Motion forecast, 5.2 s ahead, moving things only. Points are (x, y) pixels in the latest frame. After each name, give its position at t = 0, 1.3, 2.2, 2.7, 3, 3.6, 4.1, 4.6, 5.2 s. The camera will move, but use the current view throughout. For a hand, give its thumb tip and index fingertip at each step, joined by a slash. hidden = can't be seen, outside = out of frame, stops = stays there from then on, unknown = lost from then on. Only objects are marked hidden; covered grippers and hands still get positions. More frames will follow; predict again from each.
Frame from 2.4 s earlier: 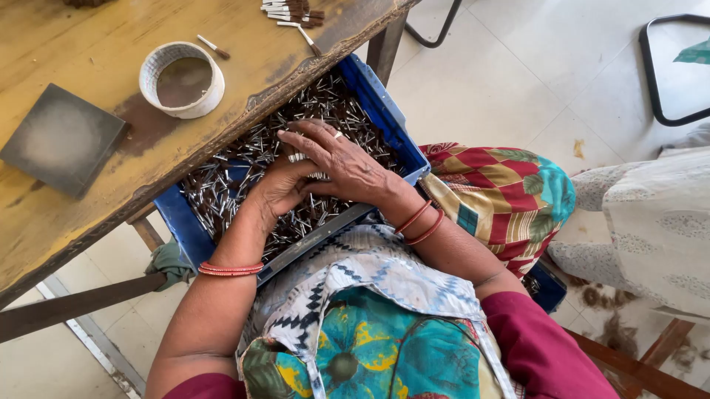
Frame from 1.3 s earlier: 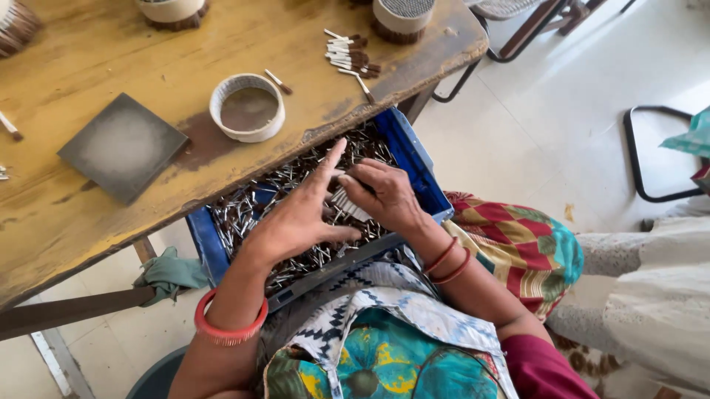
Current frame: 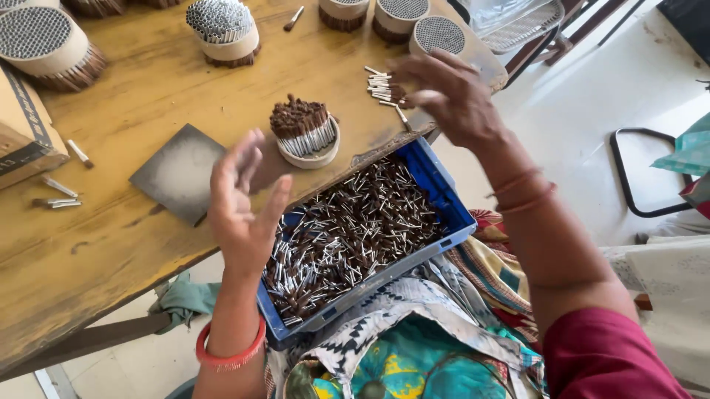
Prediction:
blue plastic crate of brush heads: (353, 233) (355, 237) (378, 234) (381, 239) (375, 226) (425, 243) stops
handful of brown brush heads with silver ferrules: hidden hidden hidden hidden hidden (393, 203) (383, 212) (387, 215) (387, 217)
left hand: (289, 180)/(250, 144) (306, 287)/(302, 263) (328, 285)/(306, 239) (422, 221)/(388, 182) (393, 269)/(395, 218) (394, 224)/(378, 189) (381, 185)/(392, 197) (397, 228)/(390, 213) (394, 233)/(391, 208)
right hand: (420, 106)/(394, 66) (465, 189)/(475, 199) (431, 275)/(433, 275) (430, 282)/(432, 280) (428, 278)/(427, 272) (401, 203)/(404, 175) (399, 221)/(397, 210) (409, 214)/(406, 205) (403, 230)/(398, 213)

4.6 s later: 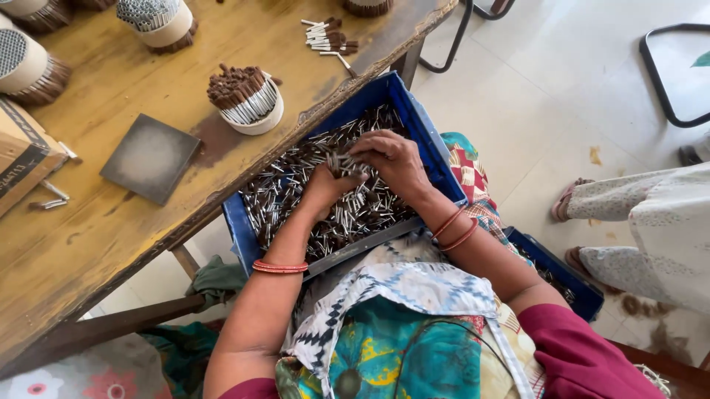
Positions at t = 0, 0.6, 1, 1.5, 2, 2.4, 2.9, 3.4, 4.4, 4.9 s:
blue plastic crate of brush heads: (341, 181) (341, 181) (341, 181) (341, 181) (341, 181) (341, 181) (341, 181) (351, 180) (384, 173) (384, 173)
handful of brown brush heads with silver ferrules: (346, 166) (343, 167) (334, 164) (341, 178) (338, 169) (338, 175) (333, 170) (339, 183) (369, 158) (358, 149)
left hand: (365, 179)/(359, 165) (361, 184)/(354, 159) (339, 151)/(348, 148) (363, 182)/(361, 170) (357, 183)/(359, 168) (349, 183)/(345, 170) (342, 156)/(350, 156) (346, 165)/(347, 168) (392, 171)/(377, 141) (363, 137)/(378, 140)
right hand: (361, 160)/(354, 150) (353, 177)/(343, 159) (351, 179)/(347, 168) (371, 165)/(362, 157) (334, 206)/(326, 140) (343, 182)/(332, 163) (347, 189)/(350, 179) (372, 268)/(356, 248) (370, 168)/(362, 138) (379, 165)/(371, 151)

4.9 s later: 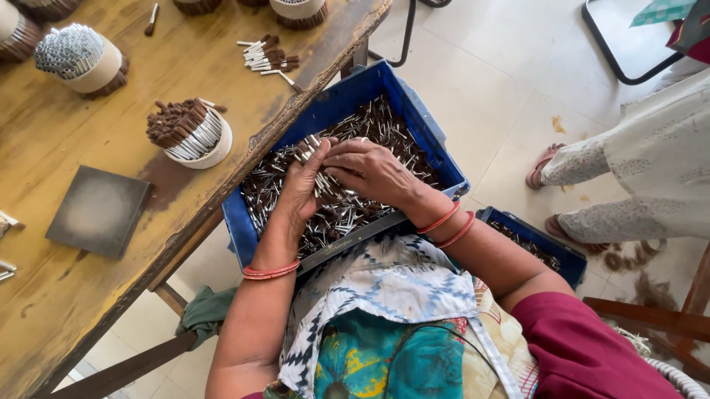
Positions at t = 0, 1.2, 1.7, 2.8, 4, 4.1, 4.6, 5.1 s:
handful of brown brush heads with silver ferrules: (315, 155) (327, 162) (321, 169) (325, 159) stops
left hand: (318, 142)/(335, 141) (341, 161)/(343, 152) (338, 159)/(336, 152) (341, 164)/(336, 152) (344, 169)/(341, 154) (345, 169)/(341, 155) (336, 150)/(342, 145) (351, 165)/(351, 156)
right hand: (337, 168)/(327, 156) (329, 191)/(317, 135) (347, 157)/(333, 151) (338, 170)/(334, 156) (341, 177)/(325, 168) (341, 176)/(326, 166) (332, 190)/(325, 152) (352, 175)/(337, 163)

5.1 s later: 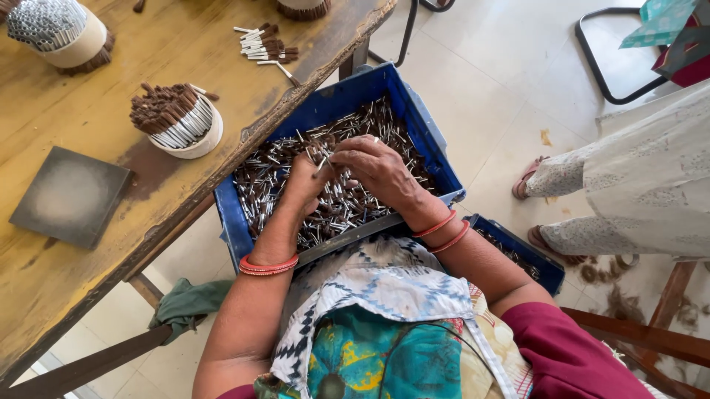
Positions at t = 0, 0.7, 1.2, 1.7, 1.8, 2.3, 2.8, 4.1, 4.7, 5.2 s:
left hand: (344, 163)/(345, 154) (352, 179)/(355, 162) (340, 168)/(332, 158) (341, 163)/(342, 156) (344, 156)/(347, 148) (349, 179)/(350, 161) (340, 161)/(337, 152) (334, 163)/(333, 140) (328, 143)/(337, 143) (345, 165)/(332, 146)
right hand: (346, 173)/(333, 159) (324, 201)/(308, 149) (333, 171)/(324, 157) (342, 177)/(328, 167) (355, 158)/(345, 148) (328, 198)/(308, 158) (342, 167)/(336, 159) (332, 175)/(322, 149) (349, 159)/(342, 146) (337, 173)/(328, 160)

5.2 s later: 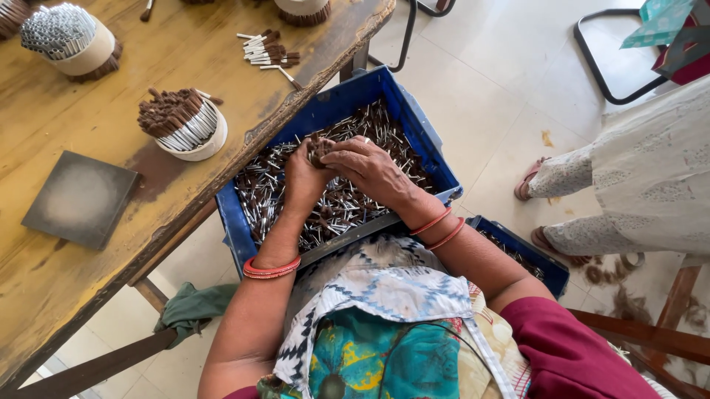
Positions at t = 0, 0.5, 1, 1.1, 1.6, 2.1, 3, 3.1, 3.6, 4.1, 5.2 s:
handful of brown brush heads with silver ferrules: (319, 153) (316, 154) (324, 153) (319, 156) (318, 157) (325, 162) (321, 164) (317, 162) (331, 164) (301, 185) (311, 169)
left hand: (342, 164)/(330, 147) (337, 162)/(329, 154) (340, 162)/(330, 145) (339, 165)/(330, 147) (327, 150)/(327, 146) (338, 167)/(337, 150) (344, 176)/(347, 168) (332, 171)/(334, 160) (336, 181)/(335, 162) (324, 196)/(321, 182) (337, 185)/(338, 169)
right hand: (334, 173)/(324, 160) (333, 174)/(330, 164) (333, 160)/(328, 139) (332, 168)/(326, 152) (329, 173)/(329, 163) (329, 173)/(320, 154) (327, 190)/(315, 146) (327, 176)/(315, 148) (331, 164)/(324, 153) (302, 181)/(290, 169) (311, 197)/(293, 151)

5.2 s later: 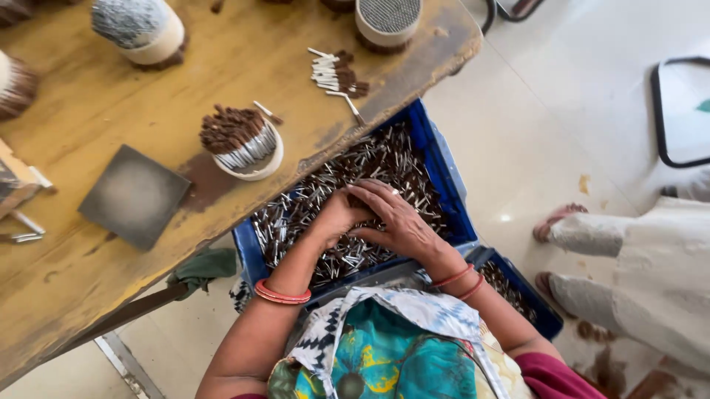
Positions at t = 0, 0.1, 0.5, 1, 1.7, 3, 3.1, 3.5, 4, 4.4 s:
handful of brown brush heads with silver ferrules: (357, 202) (359, 197) (355, 201) (347, 199) (336, 207) (352, 210) (347, 201) (343, 195) (346, 205) (351, 209)
left hand: (376, 217)/(379, 199) (372, 207)/(371, 195) (373, 213)/(368, 199) (369, 210)/(367, 198) (347, 195)/(351, 189) (371, 213)/(374, 196) (369, 206)/(367, 193) (364, 204)/(357, 192) (348, 189)/(357, 189) (359, 194)/(360, 188)
right hand: (356, 237)/(348, 191) (360, 231)/(356, 198) (365, 216)/(354, 203) (368, 215)/(362, 206) (352, 235)/(349, 191) (355, 242)/(345, 190) (357, 234)/(354, 191) (369, 216)/(369, 206) (359, 244)/(342, 238) (371, 228)/(366, 212)

